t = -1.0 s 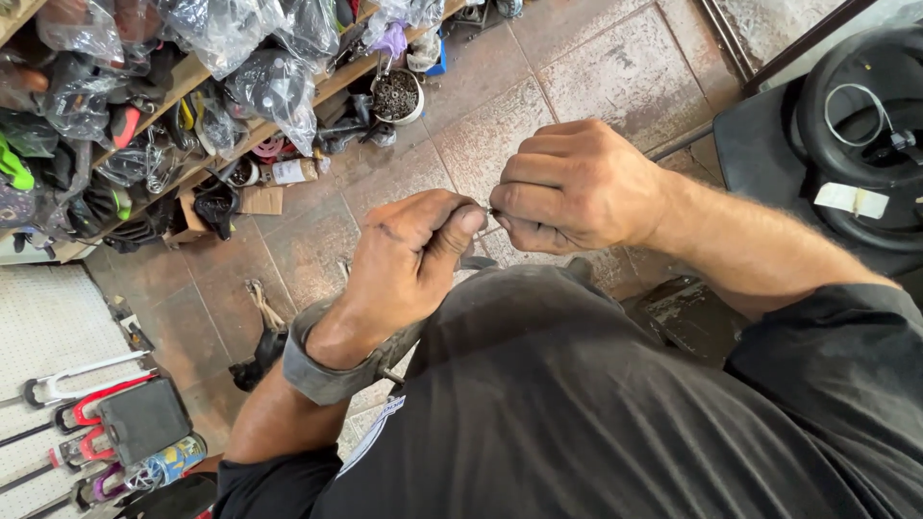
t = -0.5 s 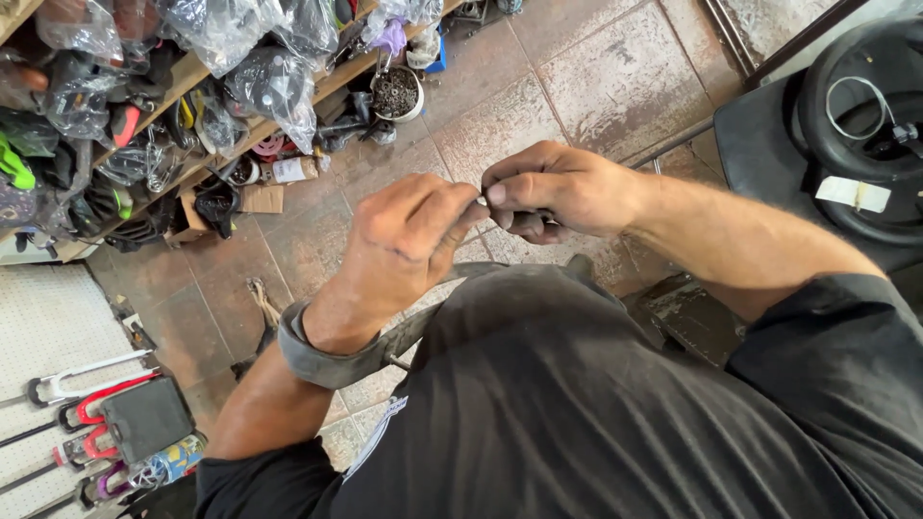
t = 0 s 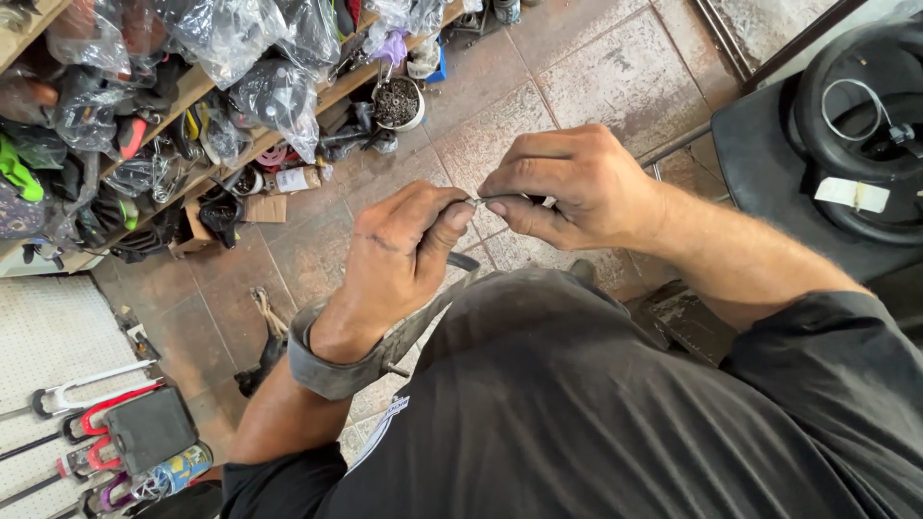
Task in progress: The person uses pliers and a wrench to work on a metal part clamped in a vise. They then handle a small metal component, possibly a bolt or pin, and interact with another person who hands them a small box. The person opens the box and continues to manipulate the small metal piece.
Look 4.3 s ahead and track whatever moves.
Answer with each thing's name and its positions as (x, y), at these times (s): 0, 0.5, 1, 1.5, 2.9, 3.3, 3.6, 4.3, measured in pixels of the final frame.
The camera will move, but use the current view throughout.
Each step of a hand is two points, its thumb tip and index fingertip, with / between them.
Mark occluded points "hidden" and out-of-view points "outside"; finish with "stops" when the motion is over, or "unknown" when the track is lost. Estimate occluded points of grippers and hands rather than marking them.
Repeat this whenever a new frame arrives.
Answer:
small metal valve tool: (473, 200) (477, 202) (472, 203) (441, 207) (295, 113) (331, 65) (363, 22) outside
gray rubber inner tube: (332, 378) (330, 384) (329, 387) (305, 390) (281, 271) (357, 116) (390, 16) outside
left hand: (466, 207)/(471, 208) (465, 203)/(471, 220) (469, 209)/(472, 209) (425, 210)/(439, 221) (300, 108)/(302, 96) (365, 154)/(370, 156) (369, 21)/(363, 11) outside
right hand: (488, 200)/(482, 194) (487, 204)/(480, 197) (484, 209)/(490, 222) (453, 206)/(447, 192) (318, 306)/(309, 286) (359, 58)/(361, 96) outside/(400, 25) outside

